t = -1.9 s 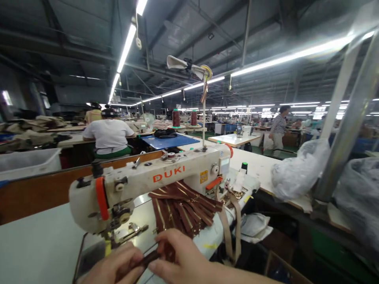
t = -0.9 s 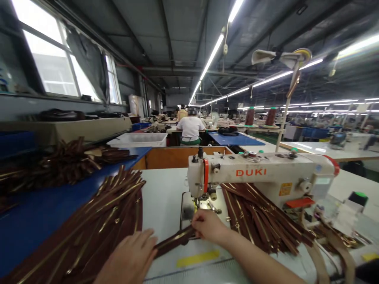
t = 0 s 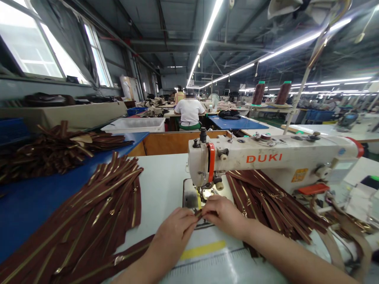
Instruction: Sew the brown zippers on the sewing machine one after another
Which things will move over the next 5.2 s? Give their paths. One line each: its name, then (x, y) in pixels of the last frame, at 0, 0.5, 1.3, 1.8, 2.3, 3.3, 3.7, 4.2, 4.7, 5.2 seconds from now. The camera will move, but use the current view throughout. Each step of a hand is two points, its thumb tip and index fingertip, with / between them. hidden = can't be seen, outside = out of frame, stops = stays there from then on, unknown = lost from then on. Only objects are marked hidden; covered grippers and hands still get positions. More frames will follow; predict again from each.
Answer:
brown zipper with gold teeth: (139, 250) (140, 249) (142, 250) (193, 262) (201, 259) (206, 253) (206, 250) (206, 248) (207, 246) (207, 250)
left hand: (194, 221)/(200, 224) (187, 221)/(198, 221) (186, 226)/(201, 221) (199, 229)/(205, 233) (198, 234)/(208, 229) (199, 220)/(204, 212) (200, 216)/(206, 208) (200, 213)/(207, 206) stops
right hand: (204, 216)/(202, 219) (206, 212)/(205, 218) (206, 212)/(205, 216) (204, 211)/(204, 215) (205, 211)/(203, 214) (209, 215)/(208, 220) (209, 214)/(209, 218) (209, 214)/(207, 215) stops

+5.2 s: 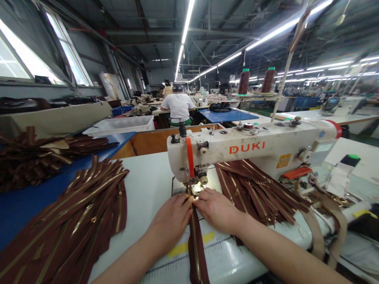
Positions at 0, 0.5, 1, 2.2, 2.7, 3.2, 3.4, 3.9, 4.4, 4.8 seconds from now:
brown zipper with gold teeth: (197, 245) (201, 255) (208, 260) (205, 257) (202, 256) (202, 255) (202, 256) (203, 258) (202, 255) (200, 245)
left hand: (189, 208)/(195, 203) (193, 245)/(201, 226) (207, 273)/(215, 252) (206, 270)/(218, 261) (195, 236)/(204, 236) (195, 237)/(207, 235) (195, 237)/(206, 237) (194, 237)/(206, 235) stops
right hand: (198, 208)/(196, 208) (207, 227)/(202, 226) (211, 238)/(207, 250) (207, 246)/(204, 247) (207, 248)/(203, 244) (214, 237)/(207, 235) (208, 246)/(204, 245) (209, 242)/(203, 238) (209, 248)/(206, 244) (208, 250)/(204, 242)

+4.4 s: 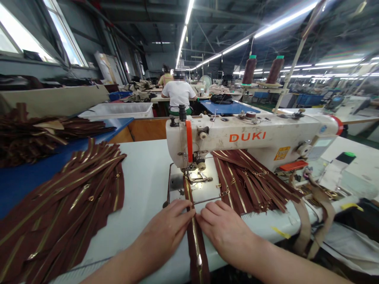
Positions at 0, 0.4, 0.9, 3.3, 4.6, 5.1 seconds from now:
brown zipper with gold teeth: (195, 234) (194, 226) (192, 216) hidden hidden hidden
left hand: (188, 218)/(198, 217) (188, 218)/(198, 217) (185, 203)/(194, 203) outside/(10, 155) (98, 182)/(73, 166) (60, 179)/(55, 176)
right hand: (202, 229)/(199, 225) (201, 230)/(197, 224) (198, 210)/(197, 210) (175, 219)/(165, 207) (175, 218)/(166, 216) (175, 218)/(167, 218)

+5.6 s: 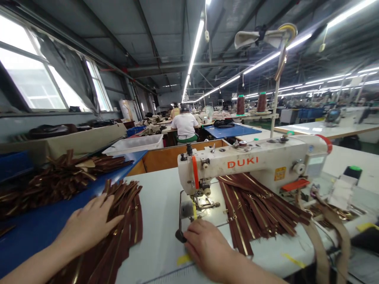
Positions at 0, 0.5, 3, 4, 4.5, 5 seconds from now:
brown zipper with gold teeth: (232, 217) (231, 212) (230, 240) (227, 261) (230, 277) (172, 254)
right hand: (188, 244)/(186, 246) (238, 213)/(233, 208) (232, 270)/(229, 245) (230, 273)/(225, 273) (224, 278)/outside outside

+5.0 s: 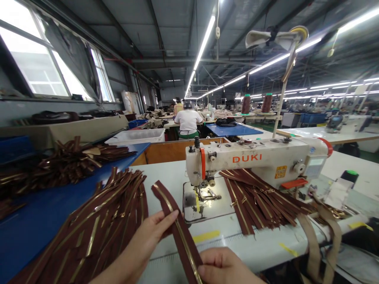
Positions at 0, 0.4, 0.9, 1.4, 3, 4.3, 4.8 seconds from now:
brown zipper with gold teeth: (180, 233) (196, 214) (198, 219) (198, 218) (199, 217) stops
left hand: (182, 212)/(185, 218) (195, 185)/(192, 187) (196, 209)/(201, 204) (197, 208)/(201, 200) (197, 208)/(201, 201) (201, 207)/(204, 201) (201, 209)/(204, 202)
right hand: (197, 266)/outside (200, 222)/(202, 227) (200, 217)/(203, 220) (204, 210)/(200, 212) unknown

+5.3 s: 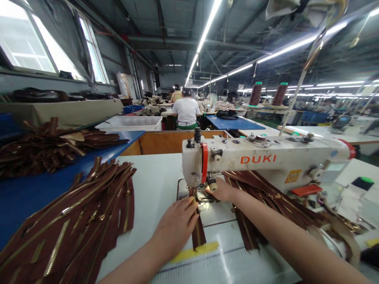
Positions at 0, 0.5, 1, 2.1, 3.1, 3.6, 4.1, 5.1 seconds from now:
brown zipper with gold teeth: (197, 221) (198, 220) (198, 218) (196, 217) (197, 214) (196, 214) (196, 212) (194, 198)
left hand: (196, 214)/(200, 205) (196, 214)/(200, 206) (196, 214)/(200, 206) (196, 260)/(207, 251) (195, 257)/(209, 245) (195, 260)/(207, 245) (195, 258)/(205, 242) (195, 229)/(196, 210)

